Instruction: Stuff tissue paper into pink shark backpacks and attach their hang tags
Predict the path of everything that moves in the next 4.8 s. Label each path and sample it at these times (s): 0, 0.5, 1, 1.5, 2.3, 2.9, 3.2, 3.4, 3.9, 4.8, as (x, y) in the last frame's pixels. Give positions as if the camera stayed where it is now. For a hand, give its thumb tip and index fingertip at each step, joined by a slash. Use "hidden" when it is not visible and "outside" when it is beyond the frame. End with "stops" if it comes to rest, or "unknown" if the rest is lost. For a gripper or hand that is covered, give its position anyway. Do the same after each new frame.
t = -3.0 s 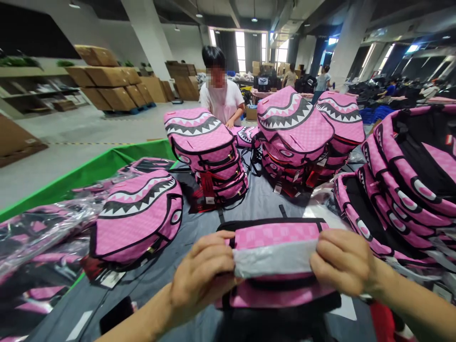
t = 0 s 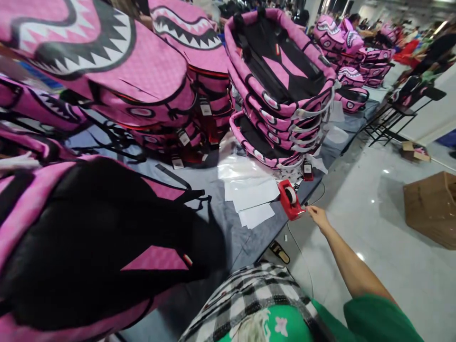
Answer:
pink shark backpack: hidden (106, 260) (105, 267) (101, 298) (120, 293) (150, 282) (140, 283) (141, 280) (116, 244) (110, 238)
white tissue paper strip: hidden outside (31, 220) (73, 225) (88, 221) (83, 221) (65, 218) (50, 221) outside outside
black and red hang tag: hidden hidden hidden hidden hidden hidden hidden hidden outside (56, 331)
right hand: (304, 204)/(305, 210) (298, 208)/(302, 214) (227, 208)/(241, 219) unknown

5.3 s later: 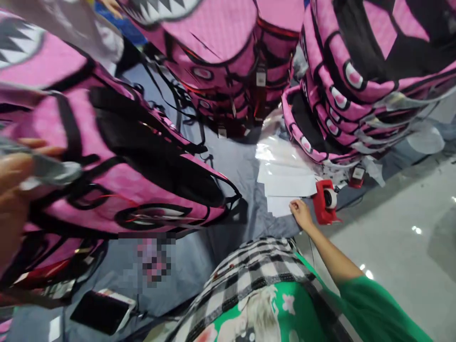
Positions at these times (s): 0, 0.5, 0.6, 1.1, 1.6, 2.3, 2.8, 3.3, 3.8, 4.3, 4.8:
pink shark backpack: (156, 188) (136, 183) stops
white tissue paper strip: (52, 124) outside stops
white tissue paper sheet: (281, 205) (277, 207) (277, 207) (278, 208) (259, 230) (212, 237) (182, 223) (170, 224) (159, 204) (125, 223) (138, 219)
black and red hang tag: (144, 238) (161, 223) (161, 223) (161, 223) (161, 223) (113, 283) (129, 246) (111, 245) (111, 245) (102, 251) (120, 249)
right hand: (290, 206)/(289, 206) (280, 202)/(281, 206) (280, 202)/(281, 206) (275, 203)/(277, 206) (263, 201)/(265, 201) (191, 216)/(202, 214) (126, 171)/(143, 170) (123, 175)/(145, 171) (100, 143)/(122, 150) outside/(61, 183) outside/(31, 200)

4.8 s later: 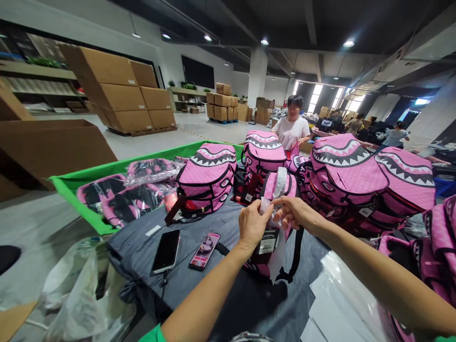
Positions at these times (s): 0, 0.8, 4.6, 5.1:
left hand: (271, 207)/(266, 215) (267, 209)/(274, 209) unknown
right hand: (279, 199)/(270, 206) (280, 205)/(272, 205) (327, 263)/(324, 275) (282, 207)/(287, 214)

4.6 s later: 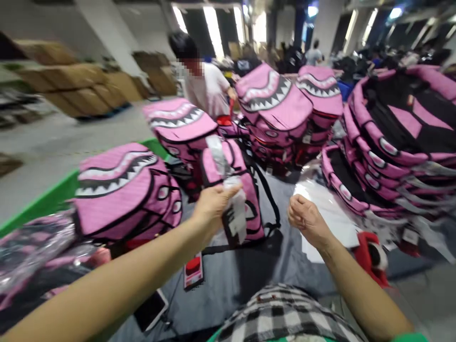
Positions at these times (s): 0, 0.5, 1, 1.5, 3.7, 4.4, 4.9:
pink shark backpack: (234, 193) (234, 193) (234, 193) (234, 193) (272, 224) (262, 219) (257, 216)
white tissue paper sheet: hidden (231, 213) (241, 215) (240, 228) hidden hidden hidden
black and red hang tag: hidden (226, 221) (233, 221) (227, 232) hidden hidden hidden
right hand: (289, 202)/(292, 211) (228, 181)/(238, 184) (237, 185)/(243, 180) (224, 194)/(233, 195) (263, 248)/(258, 246) (218, 197)/(224, 200) (220, 180)/(217, 180)

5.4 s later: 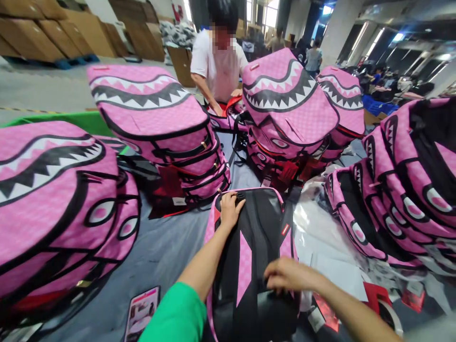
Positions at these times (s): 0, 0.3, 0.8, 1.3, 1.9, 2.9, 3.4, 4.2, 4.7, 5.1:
pink shark backpack: (253, 266) (256, 264) (266, 265) (266, 272) (257, 263) (255, 270) (254, 264) (252, 250) (250, 246) (248, 243)
left hand: (244, 198)/(241, 198) (252, 200)/(249, 190) (280, 214)/(283, 216) (279, 207)/(283, 200) (253, 256)/(252, 259) (237, 215)/(238, 212) (261, 226)/(254, 211) (259, 225)/(253, 214) unknown
right hand: (268, 273)/(266, 277) (286, 190)/(290, 195) (281, 226)/(283, 225) (285, 202)/(290, 199) (254, 203)/(255, 190) (258, 214)/(258, 210) (256, 205)/(257, 202) (224, 204)/(219, 201) unknown

